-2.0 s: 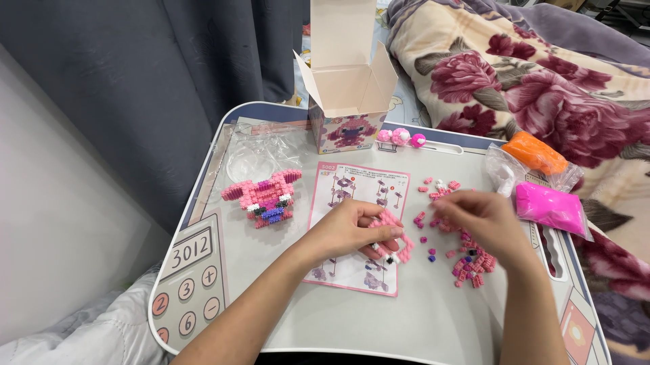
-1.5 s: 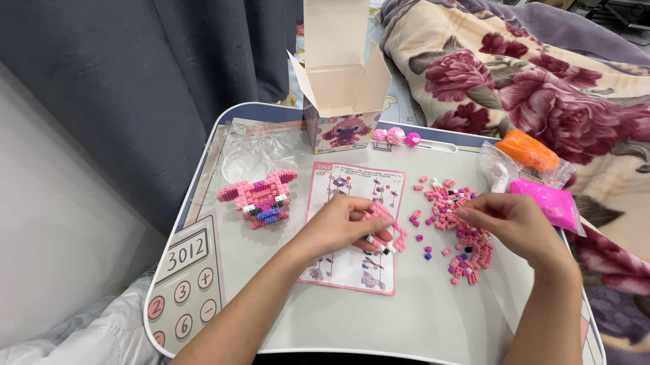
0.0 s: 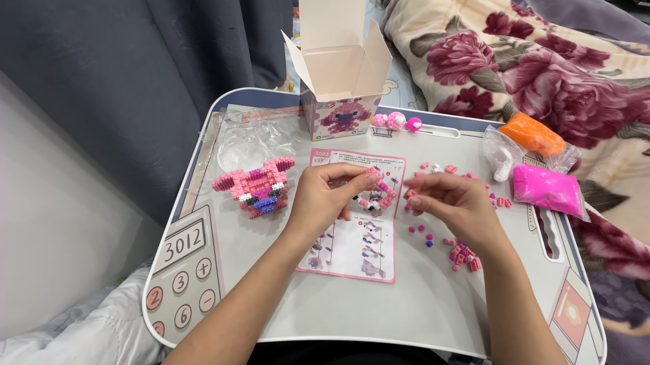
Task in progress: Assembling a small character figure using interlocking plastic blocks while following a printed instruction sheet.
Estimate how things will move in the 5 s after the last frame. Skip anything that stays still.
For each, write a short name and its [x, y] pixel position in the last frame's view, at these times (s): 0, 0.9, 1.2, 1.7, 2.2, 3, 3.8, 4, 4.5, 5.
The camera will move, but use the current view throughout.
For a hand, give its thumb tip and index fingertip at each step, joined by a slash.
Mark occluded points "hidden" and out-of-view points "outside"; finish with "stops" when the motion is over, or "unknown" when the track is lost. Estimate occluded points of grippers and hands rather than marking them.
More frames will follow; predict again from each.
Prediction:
partly built pink block frame: [376, 192] [376, 193] [375, 196] [381, 204] [378, 196] [371, 204] [371, 228] [371, 227] [373, 220] [376, 211]
small pink block: [409, 194] [393, 192] [394, 194] [399, 189] [403, 184] hidden [388, 206] [387, 207] [391, 200] [392, 190]
left hand: [374, 177]/[374, 173] [369, 172]/[373, 173] [363, 169]/[369, 176] [372, 176]/[370, 181] [386, 190]/[384, 185] [384, 203]/[374, 211] [393, 223]/[369, 236] [392, 223]/[368, 236] [384, 211]/[381, 211] [384, 201]/[384, 203]
right hand: [411, 203]/[408, 185] [390, 204]/[391, 183] [394, 202]/[393, 184] [416, 186]/[406, 168] [407, 184]/[406, 171] [427, 171]/[414, 166] [391, 207]/[385, 207] [391, 207]/[386, 206] [398, 203]/[395, 199] [408, 193]/[399, 188]

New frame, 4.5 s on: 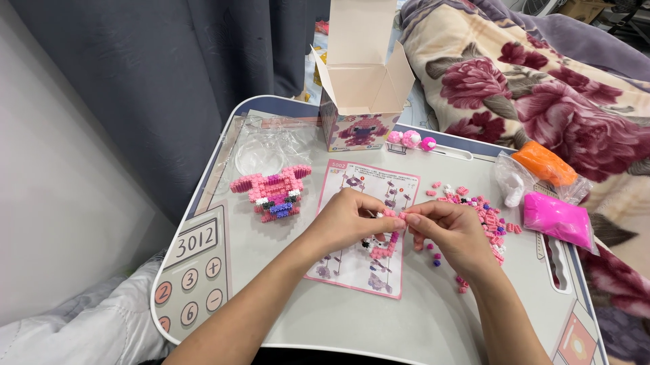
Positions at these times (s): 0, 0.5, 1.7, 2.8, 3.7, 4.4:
partly built pink block frame: [384, 234] [388, 226] [381, 198] [382, 199] [382, 199] [389, 206]
left hand: [397, 226]/[394, 226] [399, 216]/[398, 219] [383, 187]/[381, 187] [383, 187]/[381, 191] [385, 187]/[384, 192] [393, 199]/[389, 197]
right hand: [409, 219]/[406, 215] [420, 210]/[411, 205] [408, 207]/[399, 204] [408, 206]/[400, 204] [407, 207]/[400, 204] [403, 225]/[400, 217]

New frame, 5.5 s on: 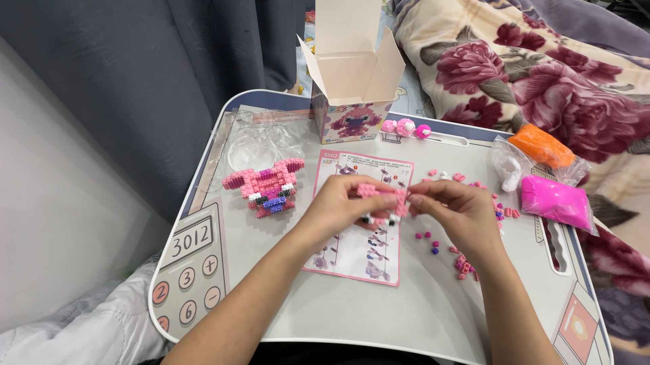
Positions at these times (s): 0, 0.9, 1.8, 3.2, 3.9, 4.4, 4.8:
left hand: [397, 200]/[395, 192] [384, 183]/[387, 180] [387, 191]/[390, 186] [382, 183]/[386, 192] [384, 183]/[388, 192] [385, 186]/[391, 195] [389, 188]/[395, 197]
right hand: [408, 201]/[411, 190] [417, 240]/[414, 230] [422, 237]/[418, 225] [442, 213]/[434, 203] [468, 252]/[465, 254] [464, 286]/[462, 281] [463, 271]/[460, 268]

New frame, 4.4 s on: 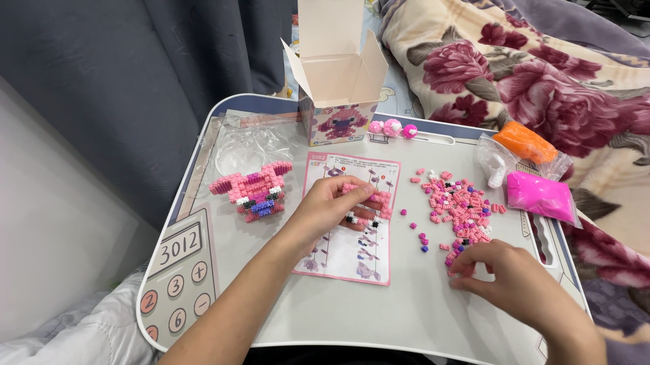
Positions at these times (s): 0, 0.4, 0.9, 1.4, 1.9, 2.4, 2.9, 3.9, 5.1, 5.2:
small pink block: [454, 276] [446, 264] [441, 247] [436, 230] [431, 213] [429, 209] stops
left hand: [372, 187]/[379, 196] [376, 189]/[383, 198] [376, 186]/[385, 197] [378, 188]/[382, 191] [378, 191]/[380, 193] [377, 191]/[380, 193] [376, 191]/[380, 192] [378, 196]/[379, 196] [385, 205]/[384, 196] [383, 204]/[382, 196]
right hand: [455, 283]/[453, 279] [453, 269]/[450, 266] [429, 219]/[431, 218] [434, 218]/[430, 211] [435, 216]/[436, 210] [437, 209]/[432, 200] [440, 206]/[434, 198] [438, 210]/[434, 200] stops

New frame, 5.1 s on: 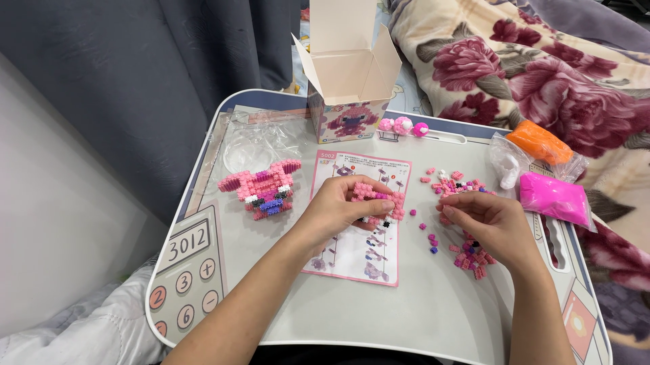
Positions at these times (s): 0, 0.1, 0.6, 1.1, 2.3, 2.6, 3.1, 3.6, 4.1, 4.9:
partly built pink block frame: [379, 206] [379, 205] [379, 204] [385, 204] [389, 206] [390, 207] [392, 210] stops
small pink block: [440, 207] [440, 207] [440, 207] [444, 195] [417, 191] [418, 190] [418, 193] [419, 194] [418, 197] hidden
left hand: [395, 205]/[394, 196] [394, 204]/[392, 196] [394, 201]/[392, 196] [398, 206]/[395, 198] [398, 201]/[398, 197] [400, 202]/[399, 201] [403, 213]/[402, 202] [400, 220]/[401, 202] [400, 218]/[402, 205] [397, 221]/[402, 208]
right hand: [448, 212]/[442, 203] [447, 214]/[442, 203] [446, 216]/[444, 201] [447, 202]/[447, 189] [425, 194]/[419, 188] [425, 194]/[418, 188] [426, 196]/[419, 193] [427, 197]/[421, 196] [423, 200]/[420, 201] [420, 202]/[419, 206]

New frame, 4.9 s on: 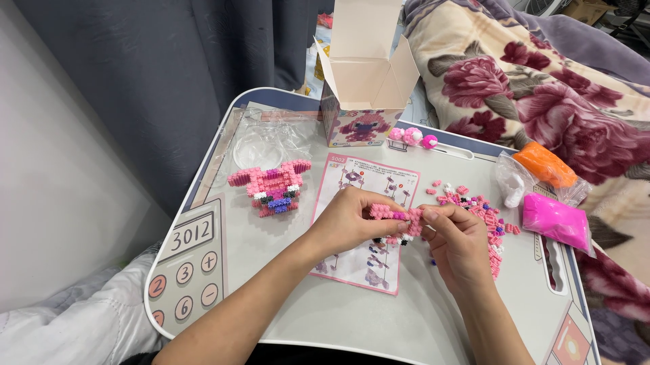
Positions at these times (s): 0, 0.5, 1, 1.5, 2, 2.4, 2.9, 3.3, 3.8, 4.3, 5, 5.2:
partly built pink block frame: [397, 223] [399, 222] [398, 224] [389, 224] [388, 227] [383, 225] [377, 209] [375, 208] [379, 211] [388, 233] stops
small pink block: hidden hidden hidden hidden hidden hidden hidden hidden [461, 198] [437, 214] [421, 216] [420, 215]
left hand: [404, 230]/[410, 218] [405, 227]/[410, 214] [405, 229]/[410, 218] [409, 227]/[409, 217] [405, 221]/[411, 219] [405, 222]/[411, 224] [390, 195]/[392, 206] [392, 198]/[394, 195] [396, 200]/[398, 196] [404, 220]/[409, 221] [378, 173]/[395, 212] [377, 174]/[395, 213]
right hand: [427, 213]/[425, 217] [431, 211]/[419, 211] [427, 213]/[420, 217] [420, 215]/[414, 216] [413, 214]/[411, 216] [416, 222]/[416, 226] [475, 201]/[480, 203] [459, 213]/[459, 204] [464, 206]/[464, 198] [445, 214]/[438, 203] [429, 218]/[424, 203] [430, 219]/[426, 202]

